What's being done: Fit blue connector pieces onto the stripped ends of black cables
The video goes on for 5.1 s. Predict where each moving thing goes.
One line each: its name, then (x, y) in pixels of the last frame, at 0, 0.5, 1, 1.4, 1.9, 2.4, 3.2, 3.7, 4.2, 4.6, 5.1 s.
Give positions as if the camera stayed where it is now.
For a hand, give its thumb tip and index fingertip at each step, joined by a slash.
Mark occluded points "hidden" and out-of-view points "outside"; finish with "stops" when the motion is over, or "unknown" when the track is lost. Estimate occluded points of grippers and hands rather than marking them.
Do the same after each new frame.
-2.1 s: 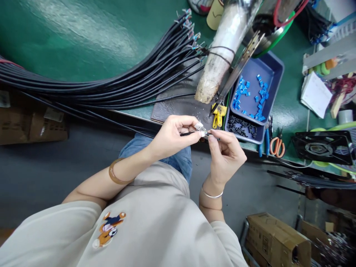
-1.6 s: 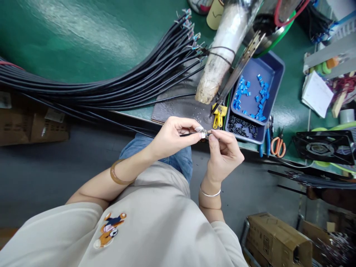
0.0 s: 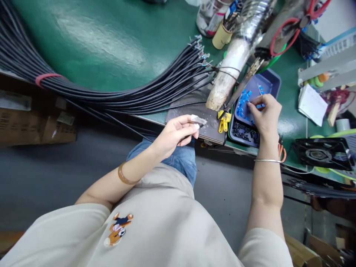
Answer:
black cable with stripped end: (127, 128) (140, 128) (150, 128) (149, 127) (147, 129) (150, 127) (156, 123) stops
small blue connector: hidden (260, 114) (217, 130) (219, 128) (219, 133) (218, 126) stops
left hand: (201, 127)/(201, 123) (211, 130)/(206, 132) (217, 136)/(211, 135) (215, 136)/(210, 134) (213, 131)/(207, 131) (211, 130)/(210, 133) (212, 124)/(212, 127) (212, 125)/(212, 128) (211, 126)/(210, 128) stops
right hand: (248, 104)/(250, 107) (265, 114)/(267, 118) (216, 135)/(217, 134) (214, 137)/(215, 136) (220, 140)/(221, 140) (221, 135)/(223, 136) (218, 130)/(219, 132) (217, 130)/(218, 131) (215, 131)/(218, 134) (217, 130)/(218, 130) (217, 130)/(219, 130)

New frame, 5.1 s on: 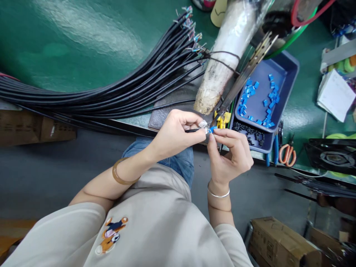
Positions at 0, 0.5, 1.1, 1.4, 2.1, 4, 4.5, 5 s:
black cable with stripped end: (128, 132) (129, 133) (127, 133) (126, 134) (129, 131) (112, 144) stops
small blue connector: (212, 130) (213, 128) (211, 132) (212, 133) (213, 130) (204, 165) (203, 159) (206, 149)
left hand: (204, 134)/(202, 138) (207, 131)/(208, 133) (205, 134)/(200, 139) (202, 135)/(199, 140) (206, 131)/(205, 135) (200, 166)/(194, 167) (198, 159)/(194, 160) (198, 150)/(194, 154)
right hand: (211, 136)/(212, 138) (211, 134)/(212, 137) (210, 140)/(211, 143) (250, 152)/(265, 145) (212, 138)/(214, 139) unknown

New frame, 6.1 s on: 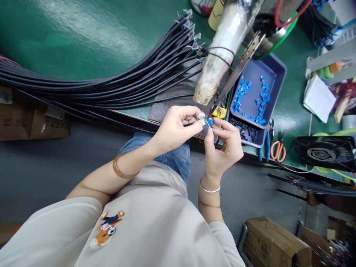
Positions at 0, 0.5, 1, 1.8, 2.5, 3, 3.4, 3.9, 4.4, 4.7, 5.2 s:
black cable with stripped end: (125, 126) (127, 126) (125, 127) (116, 131) (121, 128) (122, 128) (124, 124) (124, 124) (124, 121) (124, 123) (123, 124)
small blue connector: (209, 122) (208, 124) (221, 141) (206, 131) (211, 132) (207, 127) (211, 120) (209, 120) (210, 119) (209, 120) (208, 121)
left hand: (202, 125)/(200, 129) (202, 126)/(198, 130) (208, 141)/(202, 144) (197, 136)/(192, 141) (203, 139)/(201, 139) (203, 130)/(198, 135) (203, 123)/(201, 127) (203, 122)/(200, 126) (203, 122)/(200, 126) (203, 124)/(200, 126) (204, 125)/(200, 128)
right hand: (210, 131)/(210, 131) (209, 133)/(210, 134) (224, 135)/(228, 138) (203, 143)/(200, 134) (203, 139)/(203, 144) (207, 138)/(209, 137) (209, 132)/(211, 131) (208, 131)/(210, 133) (210, 130)/(209, 131) (209, 130)/(210, 132) (209, 130)/(208, 134)

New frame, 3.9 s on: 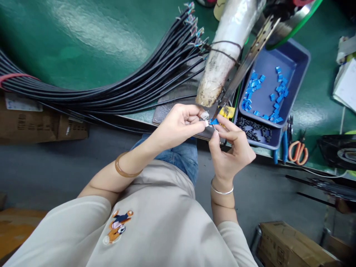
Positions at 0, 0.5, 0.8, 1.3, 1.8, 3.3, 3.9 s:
small blue connector: (214, 122) (215, 120) (213, 122) (212, 123) (214, 132) (215, 123) (214, 123)
left hand: (207, 124)/(204, 128) (208, 124)/(204, 128) (208, 127)/(204, 129) (208, 127)/(205, 130) (206, 135)/(205, 140) (208, 125)/(206, 130) (205, 125)/(201, 133)

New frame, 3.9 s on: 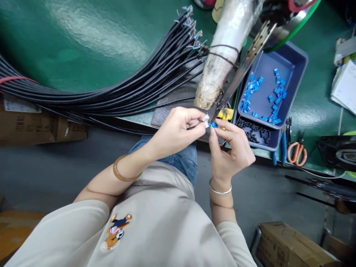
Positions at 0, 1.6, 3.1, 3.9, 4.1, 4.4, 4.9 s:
black cable with stripped end: hidden (124, 120) (123, 137) (125, 135) (124, 135) (123, 135) (129, 139)
thin silver solder wire: hidden hidden (267, 81) hidden hidden hidden (273, 113)
left hand: (204, 127)/(200, 135) (190, 119)/(190, 120) (202, 139)/(197, 141) (203, 142)/(201, 144) (203, 143)/(201, 146) (203, 143)/(202, 142) (189, 171)/(193, 183)

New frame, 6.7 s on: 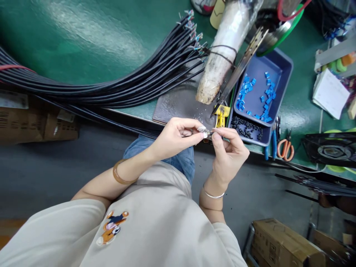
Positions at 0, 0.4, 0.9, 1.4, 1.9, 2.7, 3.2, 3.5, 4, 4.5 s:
black cable with stripped end: (128, 127) (127, 127) (124, 126) (117, 127) (127, 127) stops
small blue connector: hidden hidden hidden (265, 110) (209, 128) (212, 126) (210, 133) (215, 134) (212, 135) (211, 134)
thin silver solder wire: hidden hidden (265, 90) (253, 82) hidden hidden hidden hidden hidden hidden
left hand: (207, 136)/(205, 138) (201, 152)/(206, 143) (202, 150)/(202, 152) (200, 128)/(197, 130) (206, 138)/(203, 137) (206, 135)/(201, 137) (203, 139)/(199, 140) (203, 138)/(197, 140) (203, 137)/(197, 138) (201, 139)/(200, 140)
right hand: (213, 133)/(213, 132) (213, 149)/(213, 143) (269, 97)/(272, 100) (270, 104)/(272, 109) (209, 135)/(211, 134) (208, 138)/(209, 136) (211, 138)/(212, 138) (218, 139)/(220, 142) (217, 137)/(219, 140) (218, 138)/(219, 139)

